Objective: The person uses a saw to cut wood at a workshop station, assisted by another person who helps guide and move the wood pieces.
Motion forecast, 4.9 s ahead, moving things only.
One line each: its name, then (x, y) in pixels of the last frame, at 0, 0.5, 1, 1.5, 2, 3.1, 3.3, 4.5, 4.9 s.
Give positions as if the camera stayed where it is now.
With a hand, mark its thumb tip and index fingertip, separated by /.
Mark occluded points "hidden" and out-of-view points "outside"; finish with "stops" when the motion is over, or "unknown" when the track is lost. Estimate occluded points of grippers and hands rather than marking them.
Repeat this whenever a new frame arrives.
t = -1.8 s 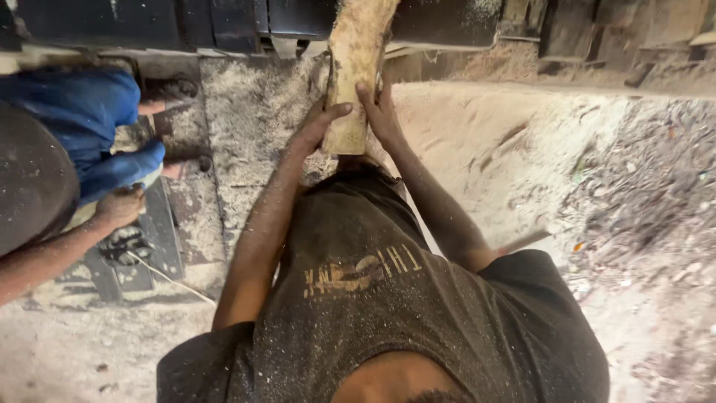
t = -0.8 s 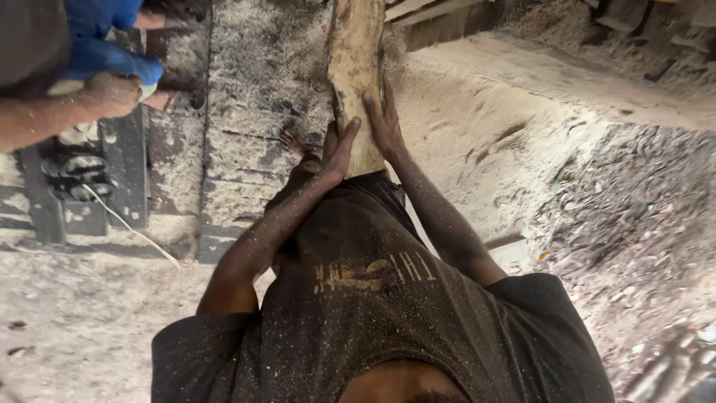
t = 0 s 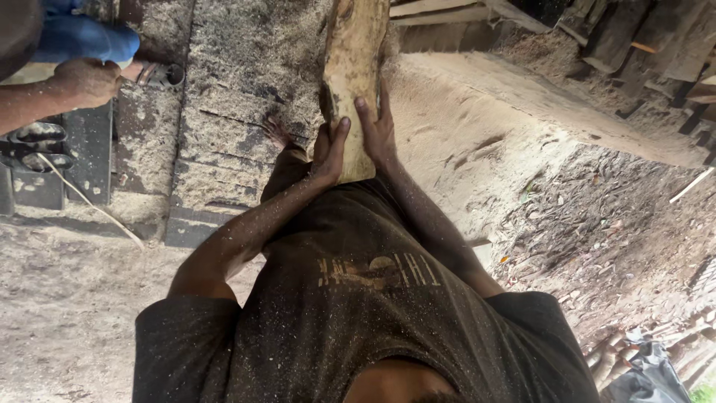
long rough-sawn log: (355, 81) (359, 102) (360, 128) (391, 147) (382, 105) hidden hidden hidden (503, 171)
thin wood slab: hidden hidden (554, 17) (554, 17) (554, 17) (554, 17) (554, 17) (333, 75) (310, 59)
left hand: (347, 120)/(347, 115) (346, 108)/(337, 89) (352, 85)/(343, 96) (361, 93)/(348, 68) (365, 110)/(353, 71) (347, 110)/(348, 81) (310, 142)/(309, 122) (320, 98)/(312, 74) (313, 60)/(306, 38)
right hand: (360, 98)/(383, 78) (360, 89)/(384, 65) (367, 69)/(397, 45) (372, 64)/(404, 37) (393, 69)/(411, 49) unknown

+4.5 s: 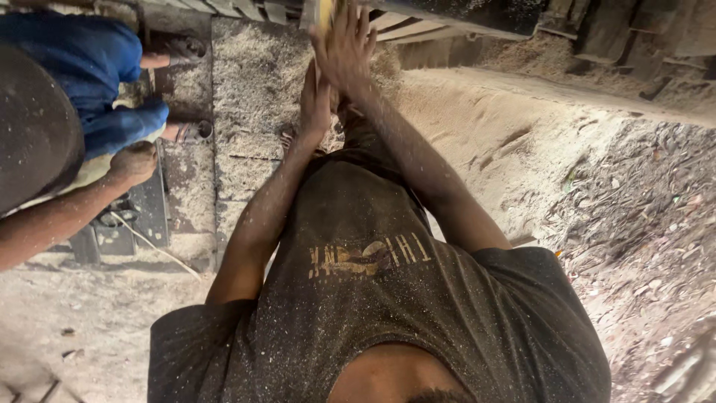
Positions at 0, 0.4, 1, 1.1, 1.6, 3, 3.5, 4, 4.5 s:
long rough-sawn log: hidden (506, 38) (506, 38) (506, 38) (506, 38) (506, 38) outside outside (414, 25)
thin wood slab: (323, 20) (301, 13) (304, 3) (308, 1) outside outside hidden hidden hidden
left hand: (325, 73)/(316, 55) (313, 37)/(306, 22) (326, 31)/(289, 6) (324, 45)/(305, 20) (325, 41)/(309, 20) unknown
right hand: (314, 29)/(343, 3) outside unknown

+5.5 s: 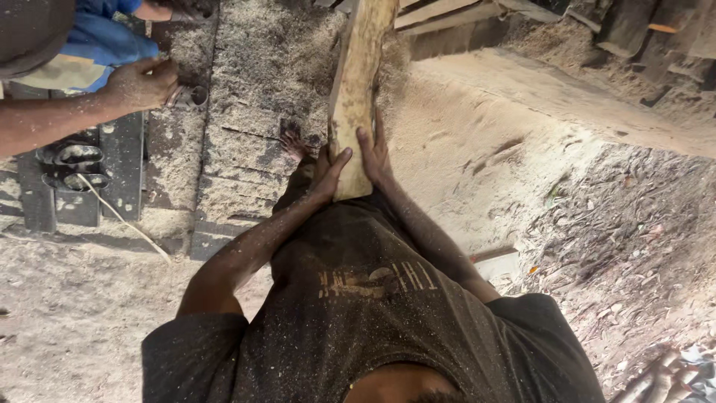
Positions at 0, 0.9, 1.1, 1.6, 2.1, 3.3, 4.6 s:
long rough-sawn log: (358, 90) (360, 85) (366, 72) (382, 33) (390, 63) (381, 34) outside
left hand: (348, 149)/(341, 140) (354, 133)/(349, 115) (357, 122)/(339, 95) (353, 99)/(350, 93) (368, 128)/(344, 82) (362, 123)/(350, 82) (372, 56)/(371, 23)
right hand: (363, 126)/(380, 107) (366, 108)/(382, 87) (371, 100)/(384, 82) (373, 78)/(382, 68) (383, 53)/(415, 29) (391, 82)/(393, 63) outside

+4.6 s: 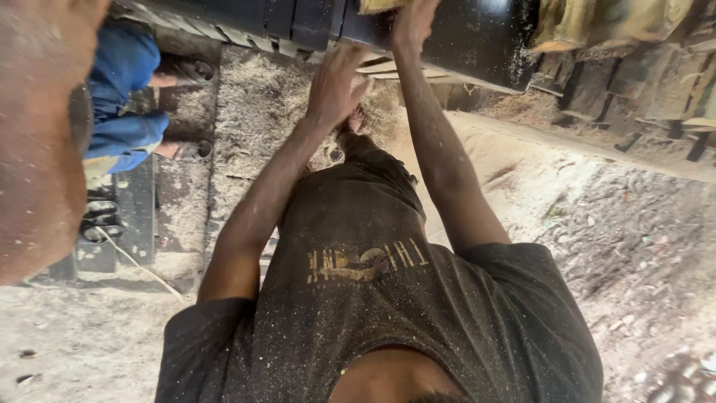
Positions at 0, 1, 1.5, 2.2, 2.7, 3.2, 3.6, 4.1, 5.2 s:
long rough-sawn log: (380, 6) hidden hidden (441, 73) (363, 128) (345, 131) (347, 118) (357, 88) (369, 68)
left hand: (366, 86)/(362, 55) (314, 156)/(307, 147) (300, 179)/(289, 173) (363, 133)/(356, 113) (353, 181)/(350, 168) (340, 178)/(333, 170) (338, 166)/(339, 160) (348, 131)/(343, 123) (360, 115)/(347, 82)
right hand: outside (422, 128)/(421, 122) (458, 67)/(457, 61) (423, 55)/(474, 22) (360, 148)/(381, 126) (339, 145)/(364, 119) (338, 134)/(364, 110) (348, 98)/(375, 72) (387, 78)/(394, 58)

